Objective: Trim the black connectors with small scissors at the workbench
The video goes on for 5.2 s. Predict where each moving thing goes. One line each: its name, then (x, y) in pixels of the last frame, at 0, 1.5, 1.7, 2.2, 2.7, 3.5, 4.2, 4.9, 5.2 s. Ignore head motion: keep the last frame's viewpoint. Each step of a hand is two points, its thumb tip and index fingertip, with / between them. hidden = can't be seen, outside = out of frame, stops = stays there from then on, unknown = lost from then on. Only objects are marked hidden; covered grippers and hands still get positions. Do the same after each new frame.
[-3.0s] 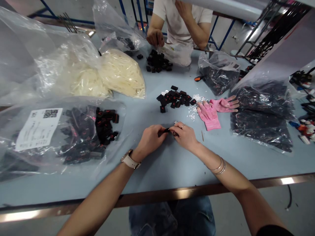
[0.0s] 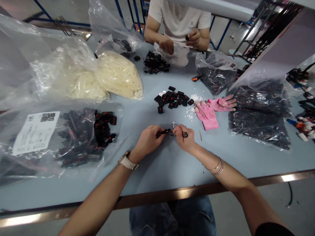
small scissors: (179, 134) (180, 134) (180, 134) (183, 131) (197, 124) (179, 125) (183, 125) (177, 130) (177, 131)
black connector: (160, 110) (160, 110) (160, 110) (158, 117) (157, 123) (159, 126) (162, 128) (163, 131) (163, 131)
left hand: (163, 134)/(162, 135) (94, 118)/(109, 115) (125, 111)/(127, 111) (168, 117)/(163, 108) (157, 124)/(160, 121) (161, 127)/(163, 124) (164, 130)/(163, 127) (166, 132)/(167, 130) (167, 132)/(168, 130)
right hand: (177, 128)/(173, 134) (177, 128)/(174, 134) (177, 129)/(173, 134) (183, 123)/(178, 131) (192, 118)/(188, 124) (180, 124)/(174, 123) (177, 126)/(176, 126) (169, 130)/(167, 131) (169, 130)/(167, 131)

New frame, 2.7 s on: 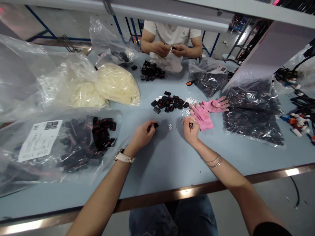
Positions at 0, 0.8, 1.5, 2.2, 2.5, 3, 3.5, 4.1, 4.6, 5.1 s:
small scissors: (191, 125) (175, 127) (179, 127) (173, 132) (173, 132) (172, 137) (174, 133) (171, 137) stops
black connector: (153, 126) (155, 129) (158, 130) (159, 133) stops
left hand: (154, 127)/(157, 125) (158, 130)/(160, 127) (160, 132)/(160, 130) (163, 135)/(164, 133) (163, 135)/(165, 133) (163, 134)/(164, 132) (163, 135)/(163, 134) (162, 136)/(163, 135) (162, 136)/(163, 137) (160, 137)/(162, 136)
right hand: (186, 119)/(183, 126) (176, 127)/(170, 126) (173, 128)/(172, 128) (165, 132)/(163, 133) (166, 133)/(163, 133) (170, 136)/(162, 133) (170, 132)/(165, 131) (169, 137)/(163, 132) (166, 137)/(163, 136) (166, 138)/(161, 136)

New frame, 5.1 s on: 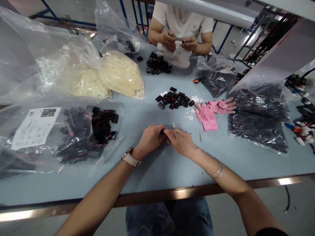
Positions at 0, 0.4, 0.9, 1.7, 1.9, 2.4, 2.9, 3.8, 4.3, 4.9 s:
small scissors: (173, 138) (175, 138) (183, 135) (179, 135) (178, 135) (177, 134) (179, 136) (178, 133) (185, 129) (192, 126)
black connector: (162, 132) (164, 132) (165, 132) (165, 132) (165, 132) (165, 132) (165, 132) (165, 132) (134, 111) hidden
left hand: (162, 134)/(165, 134) (165, 134)/(165, 133) (166, 134)/(165, 132) (166, 134)/(165, 133) (166, 134)/(165, 133) (166, 134)/(165, 134) (166, 134)/(165, 132) (166, 134)/(165, 133) (133, 110)/(132, 112) (165, 128)/(161, 119)
right hand: (169, 136)/(164, 133) (173, 133)/(166, 129) (185, 129)/(177, 134) (177, 129)/(173, 134) (176, 129)/(173, 134) (174, 127)/(172, 134) (178, 130)/(173, 135) (175, 126)/(173, 133) (186, 119)/(182, 128) (190, 120)/(183, 121)

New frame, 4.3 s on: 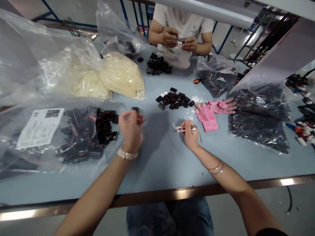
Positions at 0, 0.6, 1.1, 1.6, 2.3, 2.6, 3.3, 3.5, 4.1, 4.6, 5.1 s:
small scissors: (186, 129) (193, 126) (173, 119) (159, 114) (183, 123) (182, 124) (181, 129) (176, 136) (173, 138) (172, 139) (169, 142)
black connector: hidden hidden hidden (142, 102) (142, 102) (148, 111) (163, 136) (162, 135) (160, 136) stops
bunch of black connectors: (175, 100) (175, 100) (172, 98) (165, 114) (170, 110) stops
left hand: (133, 110)/(132, 112) (165, 128)/(161, 119) (165, 129)/(162, 120) (160, 124)/(154, 112) (147, 108)/(140, 98) unknown
right hand: (187, 119)/(182, 128) (190, 120)/(183, 121) (159, 99)/(170, 87) (154, 117)/(155, 110) (182, 125)/(178, 125) (180, 125)/(176, 124) (177, 128)/(173, 126) (172, 134)/(165, 132) (169, 138)/(164, 133) (170, 137)/(164, 131) (168, 140)/(161, 133)

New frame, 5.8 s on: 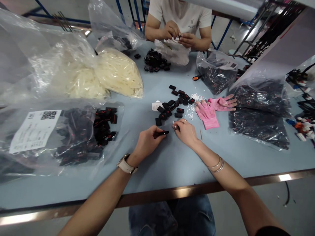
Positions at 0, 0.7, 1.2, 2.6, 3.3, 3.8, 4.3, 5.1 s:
small scissors: (177, 127) (171, 137) (171, 138) (171, 137) (179, 136) stops
right hand: (175, 128)/(173, 127) (169, 134)/(165, 135) (170, 135)/(164, 136) (170, 135)/(163, 132) (177, 131)/(172, 136) (174, 130)/(171, 135) (173, 128)/(170, 134) (177, 128)/(172, 134)

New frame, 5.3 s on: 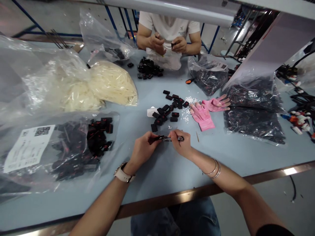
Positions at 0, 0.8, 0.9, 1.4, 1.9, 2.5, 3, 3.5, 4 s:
small scissors: (174, 139) (174, 139) (174, 139) (173, 138) (173, 137) (173, 138) (173, 138) (181, 130) (192, 123)
black connector: (156, 138) (156, 138) (156, 138) (156, 138) (157, 138) (157, 139) (157, 138) (124, 124) hidden
left hand: (160, 140)/(158, 140) (160, 139)/(157, 139) (160, 139)/(157, 140) (160, 140)/(158, 139) (160, 139)/(158, 139) (160, 139)/(158, 140) (160, 139)/(158, 139) (121, 125)/(130, 131) (157, 136)/(156, 138)
right hand: (172, 133)/(168, 139) (172, 133)/(168, 139) (172, 132)/(169, 138) (171, 132)/(167, 138) (169, 131)/(168, 138) (169, 132)/(167, 138) (170, 131)/(168, 138) (184, 118)/(180, 129) (188, 117)/(182, 122)

